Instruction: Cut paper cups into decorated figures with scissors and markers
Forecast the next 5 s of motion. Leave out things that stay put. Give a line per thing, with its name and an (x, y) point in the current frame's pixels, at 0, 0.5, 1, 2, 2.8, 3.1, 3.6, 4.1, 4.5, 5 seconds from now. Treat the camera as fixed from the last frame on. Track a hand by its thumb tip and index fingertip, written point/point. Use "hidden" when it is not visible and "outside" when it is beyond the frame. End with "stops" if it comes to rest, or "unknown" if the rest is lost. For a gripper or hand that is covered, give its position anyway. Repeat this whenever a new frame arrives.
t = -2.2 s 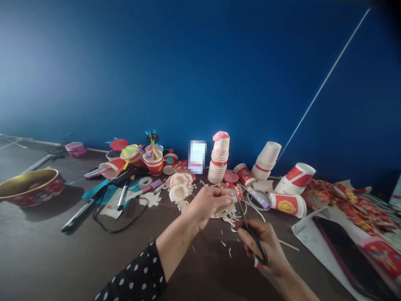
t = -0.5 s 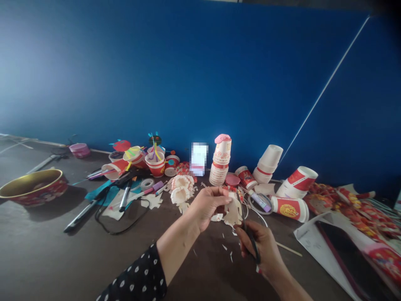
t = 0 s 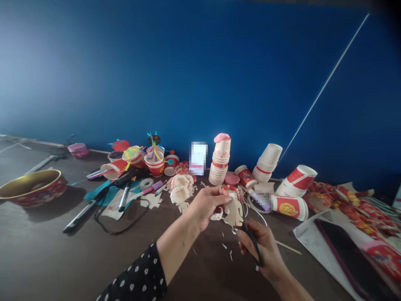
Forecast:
black-handled scissors: (248, 231) (246, 230) (246, 230) (240, 233) (242, 236) (243, 236) (245, 235) (245, 232) (248, 231) (250, 230)
white paper cup cutout figure: (233, 210) (232, 205) (233, 199) (231, 192) (234, 199) (237, 200) (239, 200) (240, 199) (240, 196) (240, 193)
left hand: (233, 198)/(229, 198) (231, 193)/(225, 195) (228, 187)/(224, 190) (224, 182)/(221, 187) (230, 187)/(224, 190) (231, 189)/(226, 193) stops
right hand: (236, 232)/(237, 236) (235, 227)/(234, 229) (234, 229)/(231, 229) (229, 239)/(228, 236) (229, 239)/(229, 236) (230, 239)/(229, 235) (233, 237)/(231, 238) (235, 234)/(234, 238) (237, 231)/(236, 236) (239, 230)/(238, 235)

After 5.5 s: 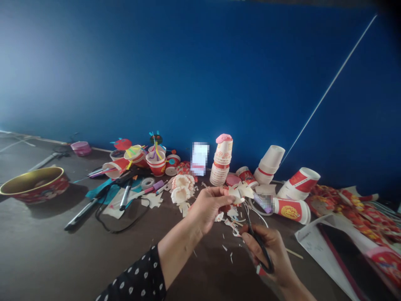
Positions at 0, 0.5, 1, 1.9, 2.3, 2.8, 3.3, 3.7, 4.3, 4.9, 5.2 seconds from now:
white paper cup cutout figure: (241, 193) (239, 194) (237, 198) (238, 201) (239, 201) (239, 201) (240, 202) (238, 205) (240, 209) (235, 200) (236, 201)
left hand: (238, 198)/(229, 200) (243, 202)/(234, 205) (241, 199)/(234, 205) (244, 201)/(238, 205) (244, 201)/(236, 208) (245, 201)/(236, 209) (246, 203)/(238, 208) (239, 197)/(233, 201) (242, 201)/(235, 200) (242, 202)/(238, 203) (243, 204)/(241, 207)
right hand: (241, 233)/(240, 237) (244, 231)/(243, 239) (241, 233)/(241, 237) (243, 232)/(242, 240) (248, 237)/(242, 236) (246, 235)/(243, 239) stops

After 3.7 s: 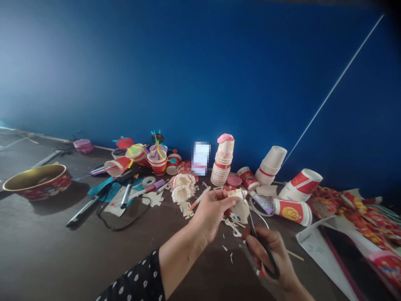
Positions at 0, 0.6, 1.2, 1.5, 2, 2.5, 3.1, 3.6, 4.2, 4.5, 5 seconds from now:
white paper cup cutout figure: (239, 206) (242, 209) (236, 201) (237, 201) (238, 204) (237, 204) (234, 202) stops
left hand: (241, 197)/(234, 202) (243, 202)/(237, 201) (244, 203)/(240, 203) (245, 205)/(243, 207) (247, 206)/(243, 209) (246, 206)/(242, 209) (241, 205)/(236, 207) (236, 203)/(230, 207) (236, 203)/(227, 207) (236, 203)/(226, 207) (238, 199)/(232, 203)
right hand: (245, 233)/(241, 241) (247, 233)/(244, 237) (245, 235)/(242, 234) (246, 235)/(243, 235) (246, 234)/(243, 239) (247, 233)/(245, 241) (246, 235)/(246, 246) (241, 239)/(246, 249) stops

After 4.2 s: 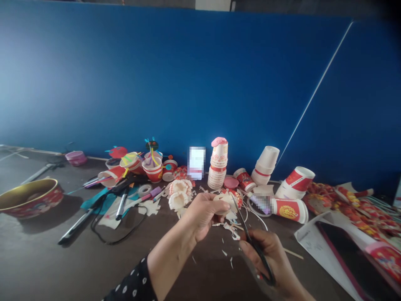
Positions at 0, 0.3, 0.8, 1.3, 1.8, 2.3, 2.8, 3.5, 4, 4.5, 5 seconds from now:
black-handled scissors: (249, 238) (249, 239) (249, 238) (251, 239) (251, 239) (254, 240) (257, 243) (257, 237) (253, 235) (250, 241) (253, 244)
white paper cup cutout figure: (226, 206) (226, 206) (226, 204) (228, 206) (229, 208) (235, 221) (248, 227) (251, 221) (238, 217) (241, 221) (248, 227)
left hand: (231, 206)/(221, 210) (231, 206)/(221, 210) (232, 201)/(226, 206) (238, 207)/(234, 210) (238, 208)/(232, 208) (241, 211)/(234, 212) (242, 214)/(236, 214) (245, 214)/(239, 211) (234, 205)/(229, 205) (239, 208)/(233, 208) (245, 213)/(235, 214)
right hand: (237, 243)/(244, 254) (237, 241)/(243, 253) (237, 244)/(243, 253) (238, 240)/(241, 248) (239, 240)/(241, 248) (242, 238)/(244, 248) (241, 240)/(240, 243) (246, 235)/(241, 237) (243, 236)/(239, 238) (236, 240)/(234, 241) (238, 238)/(240, 245)

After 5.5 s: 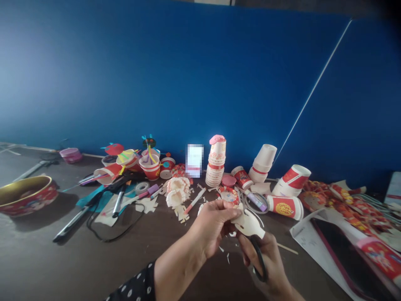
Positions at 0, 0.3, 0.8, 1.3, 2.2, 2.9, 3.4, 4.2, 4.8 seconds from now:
black-handled scissors: (252, 242) (252, 241) (262, 227) (252, 240) (251, 239) (251, 239) (248, 238) (241, 240) (256, 223)
white paper cup cutout figure: (248, 223) (248, 224) (243, 221) (241, 221) (243, 222) (236, 222) (230, 222) (216, 220) (241, 216)
left hand: (242, 210)/(233, 211) (242, 210)/(232, 211) (240, 207)/(231, 207) (240, 207)/(235, 207) (241, 208)/(236, 209) (237, 208)/(235, 206) (233, 210)/(231, 205) (222, 210)/(222, 205) (235, 210)/(229, 208)
right hand: (237, 235)/(238, 246) (235, 236)/(239, 248) (251, 227)/(247, 229) (235, 235)/(235, 242) (237, 235)/(240, 247) (239, 236)/(243, 250) (236, 237)/(242, 253) (229, 243)/(238, 256) (244, 220)/(245, 229)

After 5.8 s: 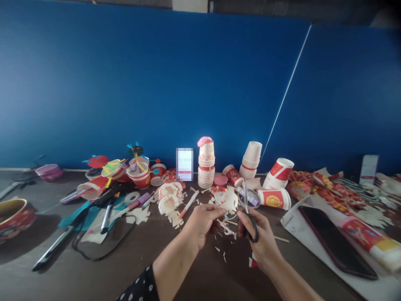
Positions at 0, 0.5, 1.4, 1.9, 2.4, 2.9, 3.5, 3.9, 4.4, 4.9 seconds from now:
black-handled scissors: (248, 214) (246, 216) (248, 214) (247, 214) (245, 209) (244, 218) (244, 216) (232, 231) (233, 230) (236, 230)
white paper cup cutout figure: (229, 201) (233, 204) (237, 202) (235, 202) (233, 204) (227, 206) (217, 201) (208, 194) (215, 199) (218, 201)
right hand: (238, 213)/(238, 215) (234, 216)/(236, 222) (237, 214)/(240, 222) (234, 216)/(239, 223) (235, 215)/(238, 222) (231, 218)/(236, 224) (233, 217)/(233, 220) (221, 234)/(223, 238) (223, 236)/(224, 238) (227, 233)/(227, 237)

